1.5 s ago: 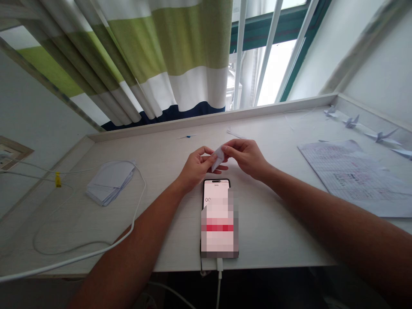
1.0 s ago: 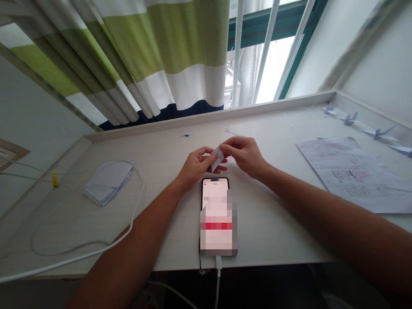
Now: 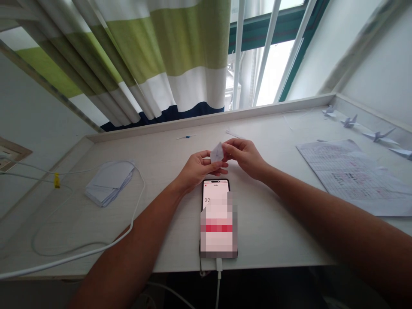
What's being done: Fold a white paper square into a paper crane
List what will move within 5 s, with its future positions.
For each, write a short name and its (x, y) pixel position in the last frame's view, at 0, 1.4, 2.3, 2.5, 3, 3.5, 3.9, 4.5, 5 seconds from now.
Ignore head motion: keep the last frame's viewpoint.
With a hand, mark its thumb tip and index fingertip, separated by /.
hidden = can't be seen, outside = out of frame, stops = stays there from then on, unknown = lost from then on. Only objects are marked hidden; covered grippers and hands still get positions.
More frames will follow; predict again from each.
left hand: (227, 162)/(222, 158) (225, 159)/(221, 159) (229, 162)/(225, 161) (230, 166)/(226, 164) (228, 162)/(227, 160) (227, 160)/(224, 163) (227, 161)/(224, 163) (227, 162)/(224, 160) (220, 149)/(224, 155)
right hand: (220, 145)/(220, 150) (216, 153)/(219, 159) (217, 146)/(222, 155) (223, 138)/(228, 150) (218, 148)/(221, 155) (220, 145)/(225, 152) (220, 145)/(224, 149) (221, 144)/(220, 149) (219, 146)/(216, 152)

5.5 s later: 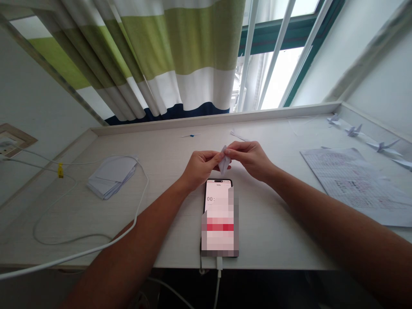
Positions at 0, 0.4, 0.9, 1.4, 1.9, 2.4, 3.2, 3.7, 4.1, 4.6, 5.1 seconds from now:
left hand: (229, 152)/(231, 159) (232, 154)/(231, 160) (230, 155)/(231, 160) (230, 155)/(230, 159) (230, 156)/(230, 160) (231, 154)/(227, 158) (235, 161)/(225, 152) (235, 160)/(228, 164) (235, 163)/(230, 164) (234, 164)/(231, 163) (237, 160)/(231, 164)
right hand: (225, 151)/(224, 155) (225, 152)/(225, 155) (224, 149)/(224, 154) (225, 149)/(223, 156) (224, 151)/(225, 155) (224, 150)/(224, 154) (227, 142)/(228, 150) (226, 142)/(228, 149) (227, 142)/(228, 149) (228, 142)/(229, 149) (221, 147)/(223, 154)

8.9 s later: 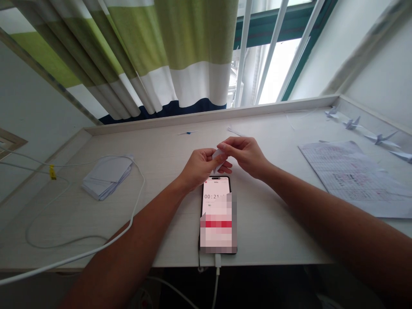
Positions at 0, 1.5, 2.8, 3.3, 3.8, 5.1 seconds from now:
small folded white paper: (218, 156) (227, 153) (225, 154) (224, 153) (222, 151) (220, 148)
left hand: (232, 153)/(230, 158) (227, 149)/(233, 161) (235, 163)/(230, 165) (234, 157)/(231, 163) (232, 153)/(229, 162) (224, 151)/(223, 158)
right hand: (219, 145)/(219, 150) (224, 137)/(227, 146) (223, 137)/(226, 146) (221, 140)/(224, 148) (222, 138)/(225, 148) (233, 130)/(225, 141)

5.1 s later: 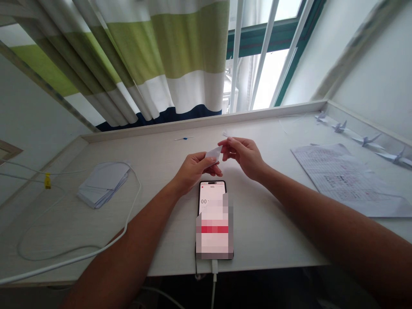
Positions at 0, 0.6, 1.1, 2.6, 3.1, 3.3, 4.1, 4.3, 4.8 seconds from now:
small folded white paper: (214, 154) (216, 157) (213, 150) (210, 159) (216, 162) stops
left hand: (219, 156)/(218, 163) (224, 159)/(225, 161) (212, 146)/(216, 158) (208, 146)/(209, 148) (215, 150)/(214, 150) (214, 152)/(215, 150) (214, 154)/(214, 154) (212, 151)/(214, 153) (214, 155)/(214, 154)
right hand: (226, 136)/(219, 146) (216, 150)/(218, 154) (215, 148)/(215, 148) (211, 156)/(214, 154) (212, 153)/(214, 157) (213, 155)/(215, 158) stops

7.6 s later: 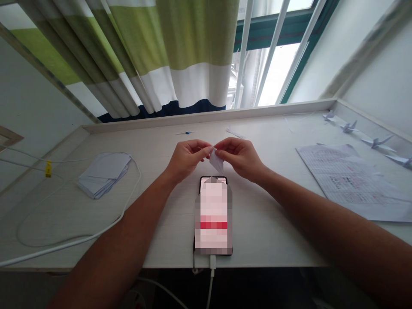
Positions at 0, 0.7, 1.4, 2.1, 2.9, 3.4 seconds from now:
small folded white paper: (216, 160) (216, 160) (214, 153) (215, 152) (216, 150) (215, 153)
right hand: (214, 152)/(213, 150) (213, 152)/(215, 146) (208, 160)/(212, 149) (209, 159)/(212, 152) (211, 156)/(216, 147) (212, 149)/(212, 154)

